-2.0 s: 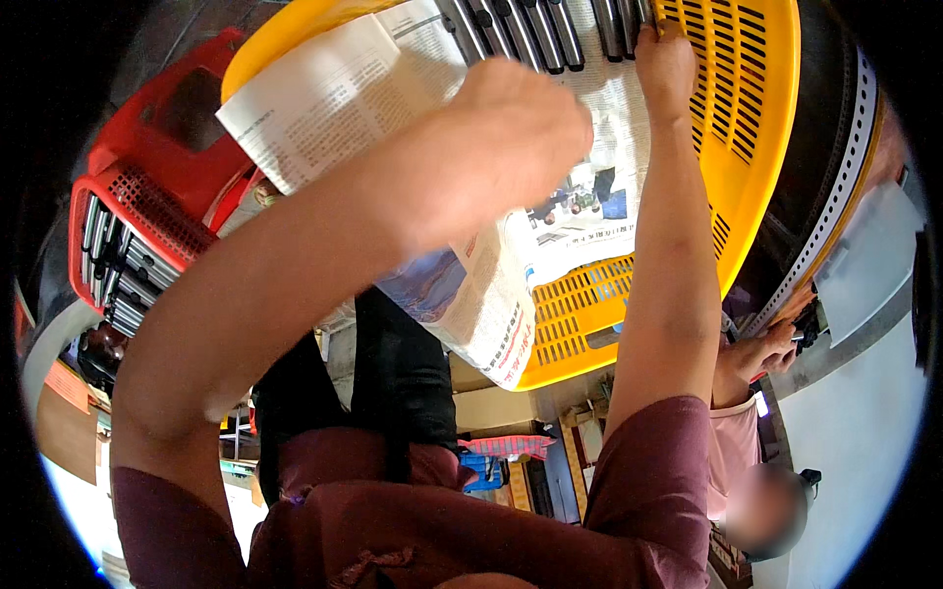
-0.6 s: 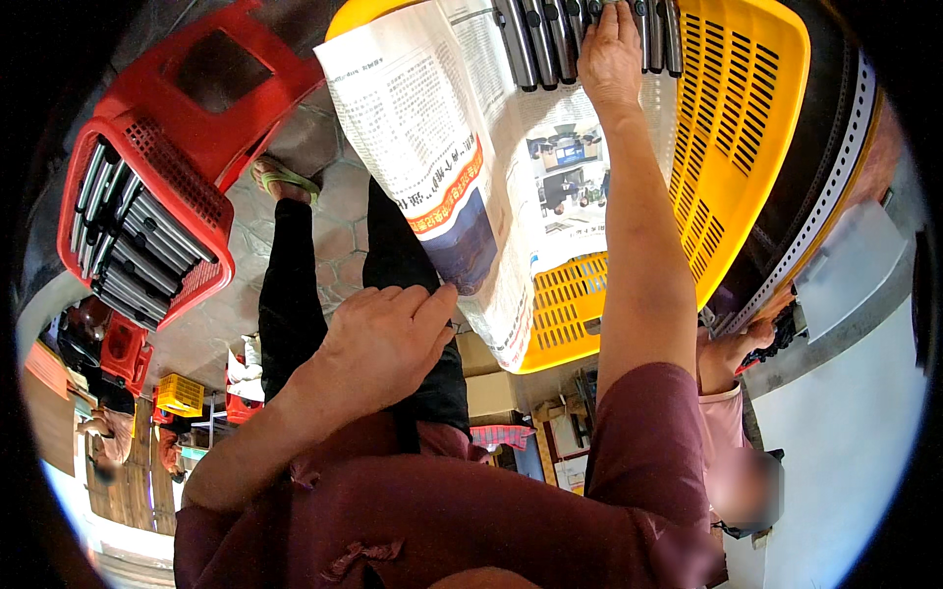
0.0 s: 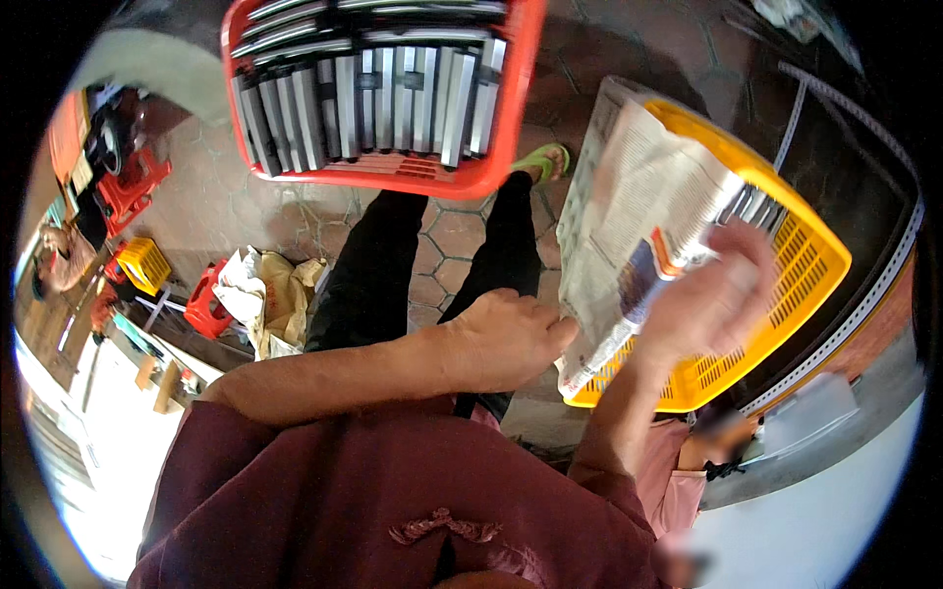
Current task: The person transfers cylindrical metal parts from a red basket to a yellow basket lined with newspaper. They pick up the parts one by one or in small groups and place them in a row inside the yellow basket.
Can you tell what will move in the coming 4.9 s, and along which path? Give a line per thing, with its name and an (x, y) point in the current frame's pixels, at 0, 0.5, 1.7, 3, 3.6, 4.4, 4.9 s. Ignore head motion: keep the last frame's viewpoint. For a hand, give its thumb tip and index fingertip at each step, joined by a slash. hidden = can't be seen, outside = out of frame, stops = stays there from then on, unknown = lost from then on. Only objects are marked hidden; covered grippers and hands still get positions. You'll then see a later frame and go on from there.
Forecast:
steel tube with black ends: hidden (342, 19) (747, 273) (757, 209) hidden hidden hidden
left hand: (548, 351)/(554, 331) (338, 274)/(342, 247) (641, 339)/(650, 317) (571, 307)/(575, 284) (318, 205)/(318, 187) (308, 132)/(297, 117) (294, 131)/(308, 120)
right hand: (726, 257)/(734, 225) (320, 43)/(325, 19) (725, 273)/(740, 278) (689, 208)/(699, 185) (327, 74)/(314, 50) (319, 146)/(352, 138) (299, 156)/(320, 136)

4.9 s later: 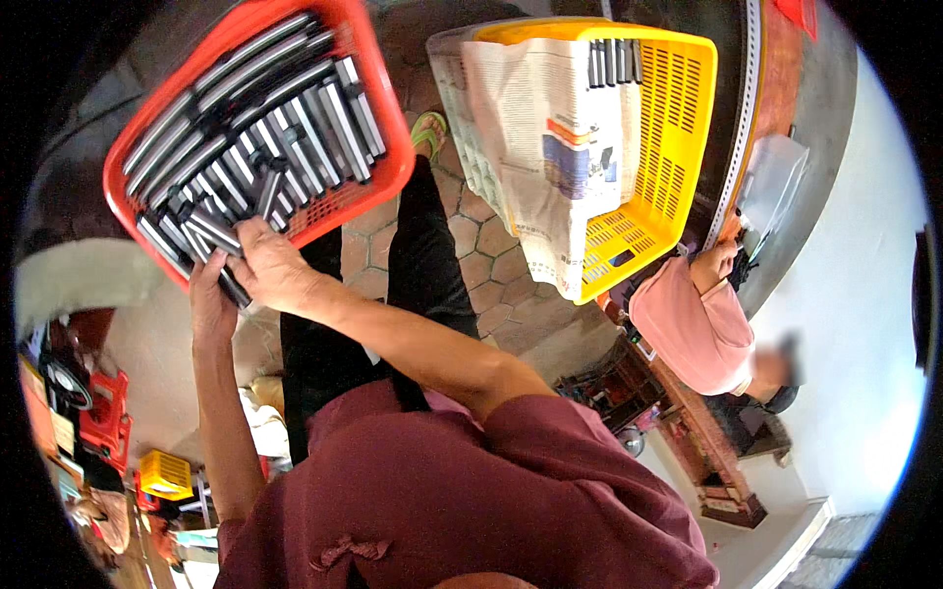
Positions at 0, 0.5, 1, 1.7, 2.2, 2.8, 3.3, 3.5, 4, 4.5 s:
steel tube with black ends: hidden hidden hidden (349, 145) (517, 152) (557, 136) (544, 134) (544, 136) (535, 148) (571, 159)
steel tube with black ends: hidden hidden hidden (366, 208) (546, 162) (587, 144) (575, 143) (574, 145) (552, 154) (577, 149)
steel tube with black ends: hidden hidden hidden (335, 91) (517, 82) (554, 77) (539, 73) (538, 75) (533, 83) (580, 87)
steel tube with black ends: hidden hidden hidden hidden (520, 112) (563, 99) (548, 96) (546, 98) (530, 123) (561, 133)
left hand: (216, 249)/(220, 233) (245, 211)/(239, 197) (266, 203)/(264, 192) (353, 214)/(360, 136) (551, 171)/(541, 146) (593, 159)/(576, 124) (580, 160)/(563, 118) (578, 163)/(564, 122) (574, 153)/(547, 146) (599, 157)/(581, 145)
right hand: (235, 263)/(241, 236) (273, 199)/(284, 174) (269, 186)/(281, 174) (402, 211)/(428, 128) (590, 55)/(617, 52) (593, 57)/(604, 50) (586, 52)/(612, 45) (551, 53)/(584, 40) (611, 108)/(628, 81) (599, 149)/(599, 111)

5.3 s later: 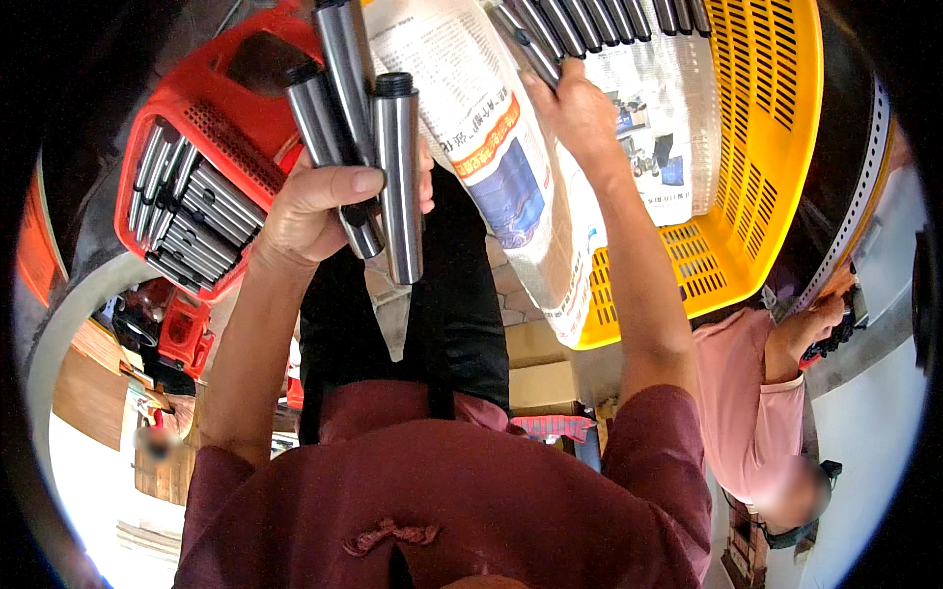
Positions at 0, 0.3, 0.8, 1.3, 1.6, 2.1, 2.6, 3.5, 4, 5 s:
steel tube with black ends: (530, 47) (505, 20) (497, 14) (499, 15) (505, 21) stops
steel tube with black ends: (398, 177) (414, 188) (416, 183) (412, 188) (402, 190) (395, 197) stops
steel tube with black ends: (351, 88) (368, 102) (370, 98) (370, 103) (361, 107) (355, 115) stops
steel tube with black ends: (332, 155) (345, 163) (348, 162) (346, 166) (337, 166) (330, 175) stops
left hand: (380, 181)/(412, 130) (399, 189)/(422, 152) (398, 186)/(424, 149) (392, 192)/(422, 152) (385, 191)/(411, 155) (375, 199)/(407, 163) (374, 202)/(406, 164) (374, 201)/(405, 161) (371, 194)/(396, 163) (377, 197)/(402, 168)
right hand: (529, 77)/(565, 87) (504, 54)/(530, 52) (513, 53)/(532, 52) (512, 54)/(530, 48) (512, 56)/(534, 52) (523, 59)/(543, 56) (572, 54)/(583, 56) (593, 45)/(584, 61) (614, 41)/(606, 54) (705, 36)/(704, 40)

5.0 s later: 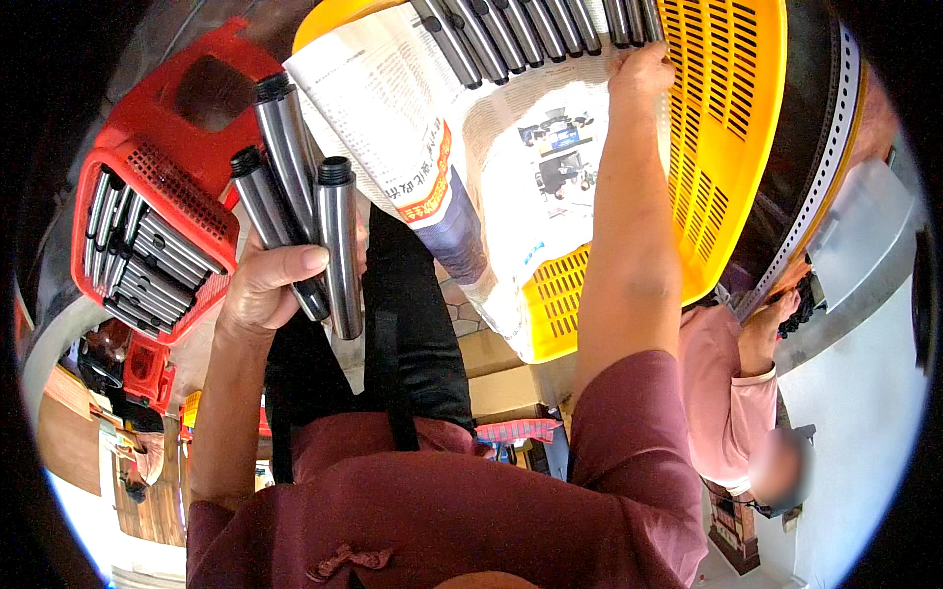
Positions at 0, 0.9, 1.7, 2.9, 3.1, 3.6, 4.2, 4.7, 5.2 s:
steel tube with black ends: (340, 247) (330, 241) (294, 243) (484, 215) (459, 233) (502, 135) (421, 33) stops
steel tube with black ends: (292, 159) (267, 158) (224, 180) (307, 227) (301, 199) (293, 181) (272, 217) (290, 192) (311, 194)
steel tube with black ends: (277, 230) (263, 229) (231, 249) (280, 273) (268, 257) (258, 241) (253, 264) (265, 248) (278, 242)
newspaper sheet: (474, 184) (474, 184) (459, 189) (458, 202) stops
left hand: (324, 256)/(347, 215) (309, 256)/(338, 205) (269, 251)/(298, 202) (345, 301)/(368, 247) (348, 288)/(356, 212) (350, 269)/(353, 204) (323, 277)/(325, 226) (336, 260)/(332, 200) (346, 248)/(333, 181)
right hand: (656, 43)/(654, 47) (487, 97)/(497, 79) (436, 87)/(429, 71) (420, 250)/(435, 190) (533, 261)/(465, 187) (507, 181)/(527, 153) (427, 61)/(445, 57) (421, 56)/(439, 52) (425, 49)/(446, 48)

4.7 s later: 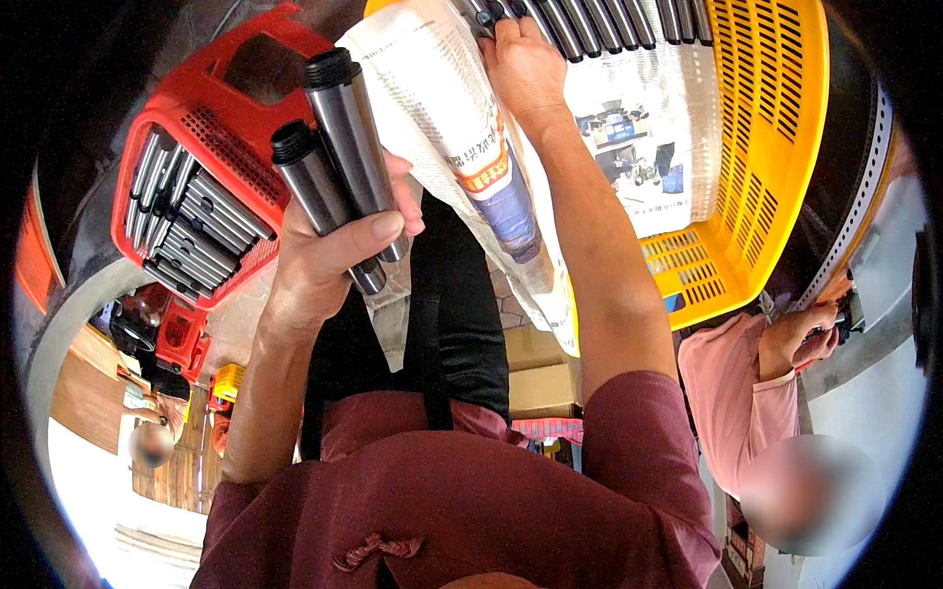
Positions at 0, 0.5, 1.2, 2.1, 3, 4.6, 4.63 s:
steel tube with black ends: (483, 18) (487, 18) (498, 37) (498, 37) (498, 37) hidden hidden
steel tube with black ends: (355, 150) (374, 157) (451, 219) (475, 42) (464, 37) hidden hidden
steel tube with black ends: (324, 203) (338, 198) (406, 221) (361, 108) (371, 106) (509, 68) (497, 62)
left hand: (397, 219)/(396, 164) (409, 207)/(397, 147) (446, 276)/(456, 223) (427, 123)/(403, 133) (437, 122)/(410, 126) (416, 137)/(419, 142) (420, 132)/(423, 141)
right hand: (483, 41)/(500, 38) (487, 34)/(507, 35) (471, 174)/(463, 115) (480, 83)/(500, 81) (480, 73)/(497, 71) (514, 108)/(528, 88) (505, 101)/(519, 81)

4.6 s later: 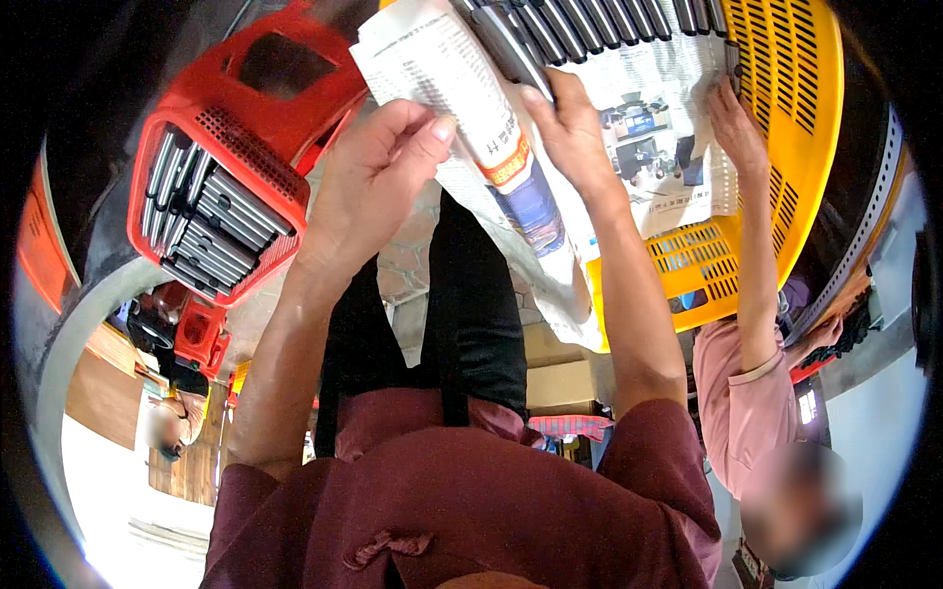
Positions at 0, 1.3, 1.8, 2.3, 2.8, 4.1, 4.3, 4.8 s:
steel tube with black ends: (514, 54) (478, 25) (471, 23) (478, 23) (477, 38) stops
left hand: (440, 124)/(443, 133) (449, 95)/(445, 134) (454, 111)/(444, 145) (457, 117)/(448, 148) (457, 118)/(446, 144) (464, 119)/(460, 136) stops
right hand: (524, 93)/(537, 73) (475, 58)/(475, 23) (468, 55)/(475, 22) (480, 51)/(478, 20) (500, 44)/(525, 0) (523, 46)/(540, 22) (534, 39)/(552, 20) (560, 29)/(586, 9)

